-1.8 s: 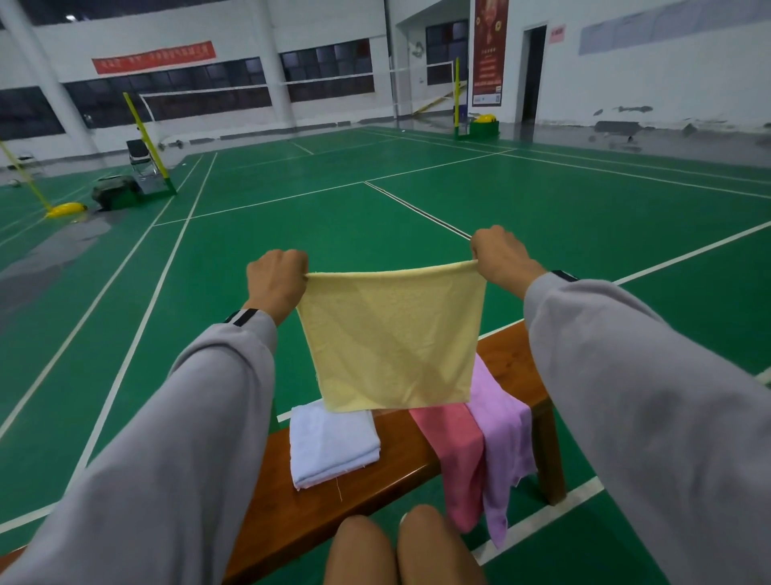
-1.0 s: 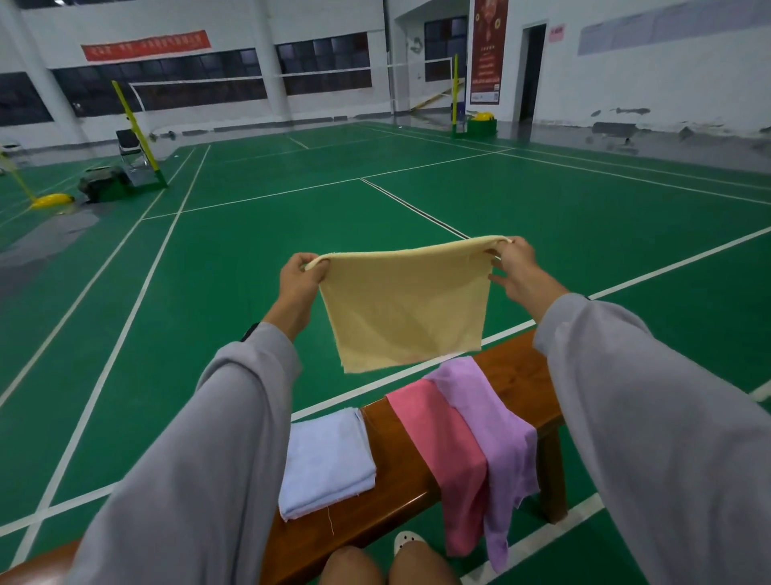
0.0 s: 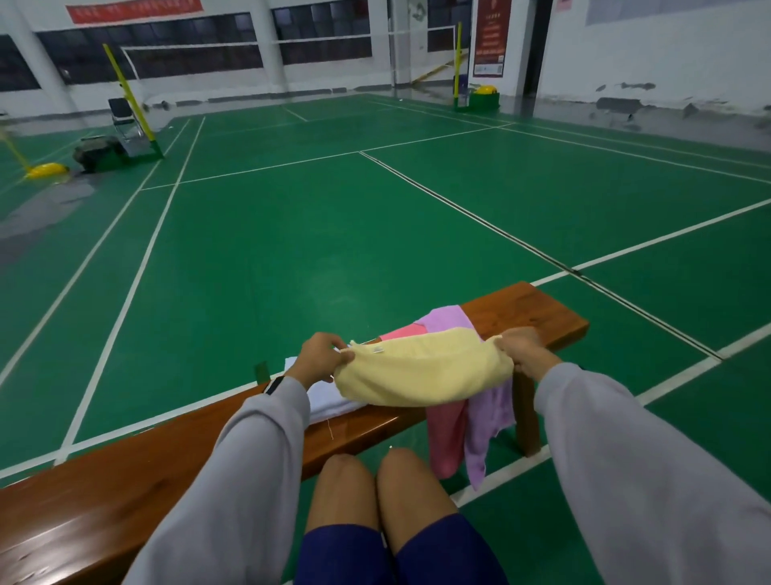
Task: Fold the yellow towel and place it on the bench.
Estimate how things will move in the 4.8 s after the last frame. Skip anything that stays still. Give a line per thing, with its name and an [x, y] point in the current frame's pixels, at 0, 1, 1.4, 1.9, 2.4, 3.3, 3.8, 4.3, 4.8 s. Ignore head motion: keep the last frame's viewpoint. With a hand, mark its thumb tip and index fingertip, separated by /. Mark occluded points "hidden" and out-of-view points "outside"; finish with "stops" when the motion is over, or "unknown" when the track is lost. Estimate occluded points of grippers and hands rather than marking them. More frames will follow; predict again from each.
yellow towel: [422, 369] [424, 371] [423, 374] [415, 375] [432, 361] [447, 366] [464, 366] [454, 363] [447, 328]
left hand: [350, 355]/[345, 356] [354, 325]/[353, 331] [352, 330]/[349, 336] [368, 338]/[356, 339] [381, 347]/[369, 350] [448, 323]/[449, 328] [462, 339]/[451, 342] [455, 358]/[444, 361] [435, 318]/[430, 321]
right hand: [493, 346]/[494, 347] [484, 317]/[484, 325] [481, 323]/[486, 330] [426, 331]/[429, 336] [371, 364]/[386, 360] [461, 347]/[462, 354] [488, 362]/[496, 360] [470, 358]/[485, 362] [471, 320]/[472, 329]

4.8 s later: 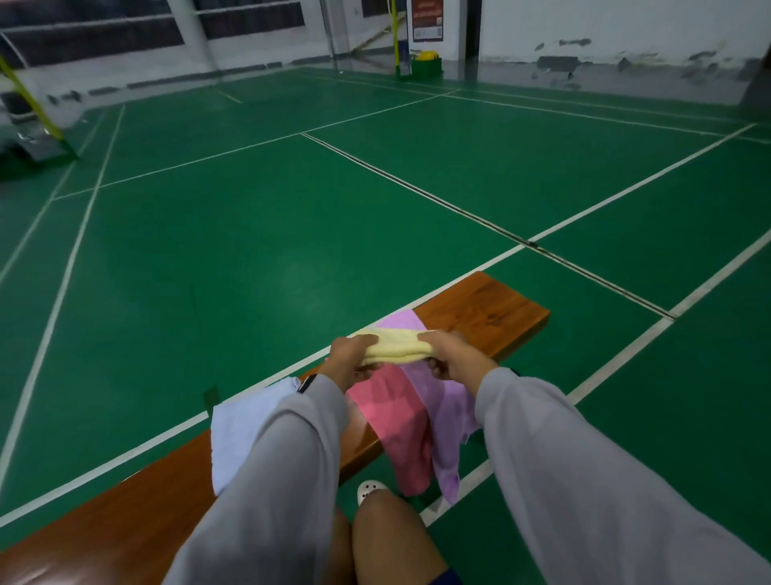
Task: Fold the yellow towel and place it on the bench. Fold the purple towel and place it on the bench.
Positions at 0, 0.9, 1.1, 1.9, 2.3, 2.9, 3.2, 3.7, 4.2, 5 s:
yellow towel: [396, 345] [208, 387] [227, 437] [221, 447] [230, 424] [236, 420] [234, 439] stops
purple towel: [443, 404] [443, 404] [443, 404] [443, 404] [443, 404] [443, 404] [443, 404] [443, 404] [443, 404] [426, 371]
left hand: [378, 342]/[373, 346] [206, 392]/[208, 394] [225, 461]/[222, 463] [221, 444]/[213, 409] [244, 430]/[237, 404] [253, 424]/[239, 399] [293, 423]/[289, 401] [374, 383]/[363, 370] [381, 392]/[365, 385] [395, 307]/[421, 326]
right hand: [419, 339]/[422, 350] [270, 359]/[274, 358] [290, 426]/[294, 429] [259, 428]/[261, 401] [256, 427]/[263, 391] [258, 426]/[265, 394] [298, 423]/[292, 391] [384, 386]/[376, 355] [411, 381]/[411, 356] [399, 321]/[408, 323]

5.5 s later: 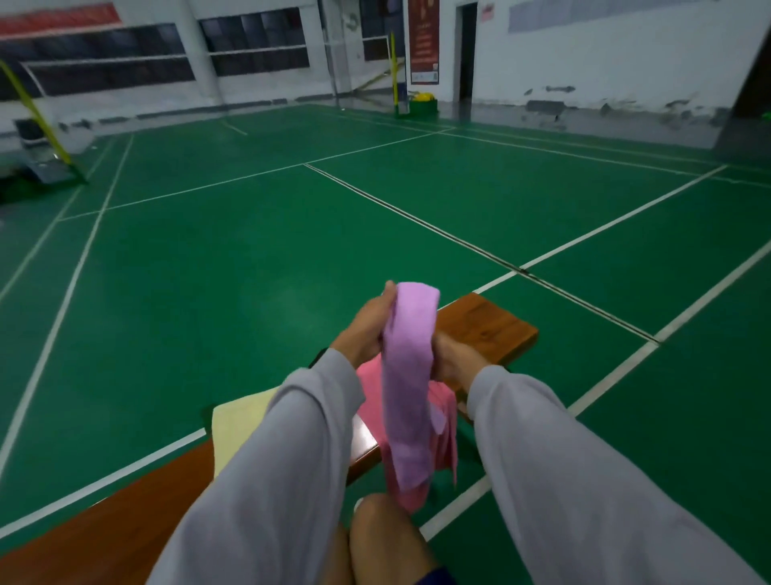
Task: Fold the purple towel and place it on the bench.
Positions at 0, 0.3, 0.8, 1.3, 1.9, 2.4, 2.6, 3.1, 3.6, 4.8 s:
purple towel: [408, 374] [374, 383] [326, 381] [333, 384] [328, 377] [331, 369] [324, 339] [328, 338] [341, 352] [364, 294]
left hand: [395, 282]/[410, 305] [332, 274]/[334, 306] [218, 291]/[225, 312] [254, 299]/[250, 310] [241, 313]/[236, 316] [221, 282]/[220, 299] [220, 285]/[203, 289] [210, 262]/[219, 268] [212, 286]/[217, 295] [258, 244]/[268, 238]
right hand: [412, 336]/[407, 348] [354, 307]/[348, 329] [402, 282]/[381, 300] [369, 279]/[373, 281] [375, 273]/[381, 272] [399, 258]/[417, 257] [398, 248]/[422, 244] [413, 253]/[401, 236] [427, 257]/[427, 262] [465, 207]/[458, 216]

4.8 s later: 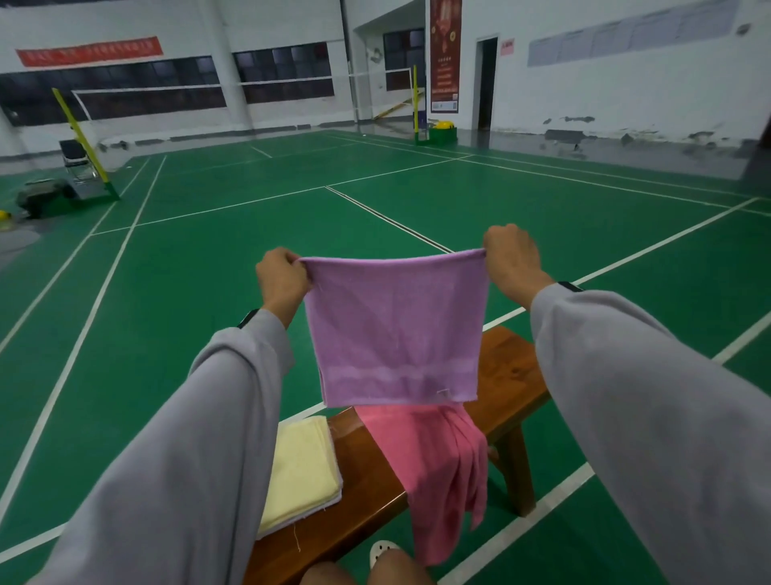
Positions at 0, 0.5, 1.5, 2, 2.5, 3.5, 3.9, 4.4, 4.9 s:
purple towel: [398, 330] [409, 354] [412, 436] [414, 419] [403, 429] [430, 419] [437, 426] [454, 423] [450, 421]
left hand: [293, 276]/[304, 270] [310, 341]/[314, 340] [324, 404]/[322, 412] [333, 382]/[333, 391] [360, 413]/[337, 420] [383, 392]/[381, 400] [430, 384]/[425, 394] [469, 398]/[467, 410] [443, 419]/[431, 429]
right hand: [507, 246]/[499, 255] [504, 319]/[502, 311] [491, 395]/[490, 397] [479, 372]/[482, 378] [441, 390]/[443, 396] [378, 453]/[382, 434] [442, 421]/[442, 421] [479, 428]/[483, 431] [465, 424]/[479, 427]

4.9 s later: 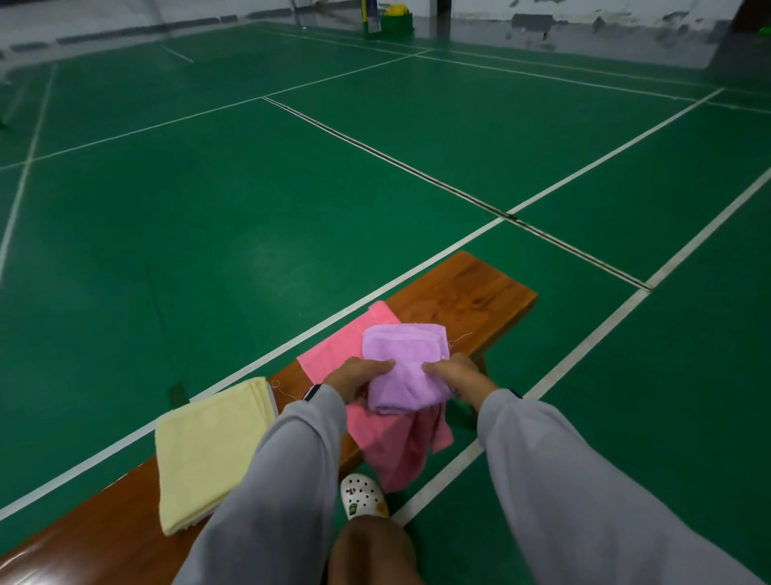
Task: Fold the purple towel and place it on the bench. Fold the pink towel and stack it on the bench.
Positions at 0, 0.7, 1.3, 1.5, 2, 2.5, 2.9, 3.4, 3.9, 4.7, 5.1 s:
purple towel: [406, 367] [343, 357] [160, 441] [140, 411] [187, 459] [188, 453] [193, 434] [200, 429] [203, 434] [207, 450] [207, 450]
pink towel: [393, 434] [393, 434] [393, 434] [393, 434] [393, 434] [393, 434] [393, 434] [393, 434] [393, 434] [374, 383] [365, 398]
left hand: [397, 367]/[385, 377] [316, 349]/[307, 355] [136, 412]/[138, 423] [128, 413]/[135, 420] [174, 501]/[169, 503] [196, 447]/[188, 412] [200, 433]/[188, 405] [207, 429]/[191, 402] [211, 428]/[194, 403] [378, 396]/[372, 403] [306, 328]/[310, 339]
right hand: [421, 369]/[437, 368] [376, 316]/[382, 327] [233, 370]/[228, 373] [210, 374]/[221, 373] [252, 460]/[257, 449] [206, 442]/[215, 400] [213, 429]/[214, 391] [216, 424]/[216, 387] [219, 423]/[218, 388] [388, 381]/[402, 362] [399, 312]/[402, 319]

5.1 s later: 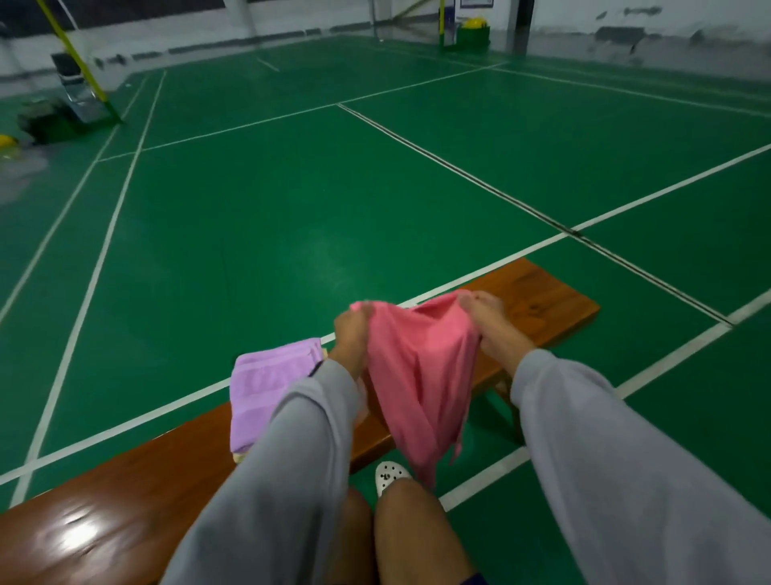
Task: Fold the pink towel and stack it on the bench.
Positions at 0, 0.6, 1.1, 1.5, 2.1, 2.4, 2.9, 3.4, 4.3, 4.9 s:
pink towel: [420, 374] [412, 405] [346, 339] [340, 332] [323, 328] [320, 330] [343, 310] [394, 277] [432, 364] [431, 396]
left hand: [371, 306]/[374, 316] [334, 319]/[336, 321] [260, 246]/[261, 253] [221, 224]/[212, 230] [187, 244]/[199, 226] [166, 229]/[177, 223] [191, 210]/[204, 205] [286, 214]/[276, 208] [344, 366]/[334, 360] [340, 365]/[331, 366]
right hand: [458, 302]/[461, 308] [438, 259]/[440, 271] [431, 188]/[422, 191] [445, 192]/[452, 188] [445, 199]/[435, 178] [475, 176]/[465, 183] [496, 167]/[485, 172] [501, 173]/[484, 185] [535, 311]/[523, 306] [526, 339]/[519, 343]

